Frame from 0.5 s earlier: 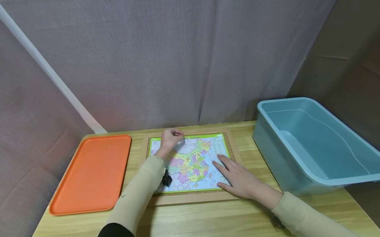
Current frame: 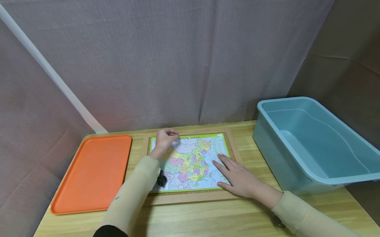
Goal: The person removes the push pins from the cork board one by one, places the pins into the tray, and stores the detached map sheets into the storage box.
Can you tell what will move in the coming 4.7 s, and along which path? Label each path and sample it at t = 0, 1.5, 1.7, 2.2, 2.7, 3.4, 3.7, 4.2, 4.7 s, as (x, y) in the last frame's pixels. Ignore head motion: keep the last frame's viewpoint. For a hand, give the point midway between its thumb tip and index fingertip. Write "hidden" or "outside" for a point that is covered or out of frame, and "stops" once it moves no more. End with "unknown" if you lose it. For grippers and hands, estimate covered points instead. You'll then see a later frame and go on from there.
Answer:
small push pin: (179, 136) (155, 137) (151, 138) (144, 140) (136, 141) (129, 145) (124, 146) (120, 148) (120, 150)
left hand: (185, 135) (162, 136) (158, 137) (150, 139) (143, 141) (136, 144) (131, 144) (128, 146) (128, 150)

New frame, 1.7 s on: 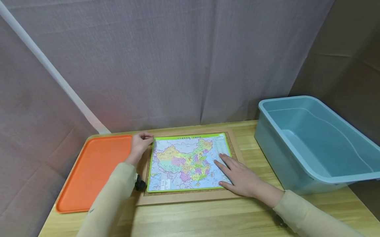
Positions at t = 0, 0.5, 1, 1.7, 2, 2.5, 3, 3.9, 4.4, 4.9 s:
small push pin: (153, 138) (146, 140) (138, 142) (131, 145) (127, 146) (123, 148) (123, 150) (124, 153) stops
left hand: (160, 137) (152, 139) (145, 141) (138, 144) (134, 144) (130, 147) (131, 150) stops

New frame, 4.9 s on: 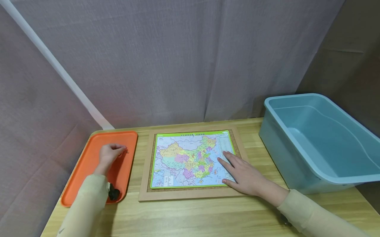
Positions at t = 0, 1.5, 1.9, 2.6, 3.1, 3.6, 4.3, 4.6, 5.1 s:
left hand: (133, 148) (142, 139) (145, 138) (153, 137) (156, 136) (161, 137) (164, 140) stops

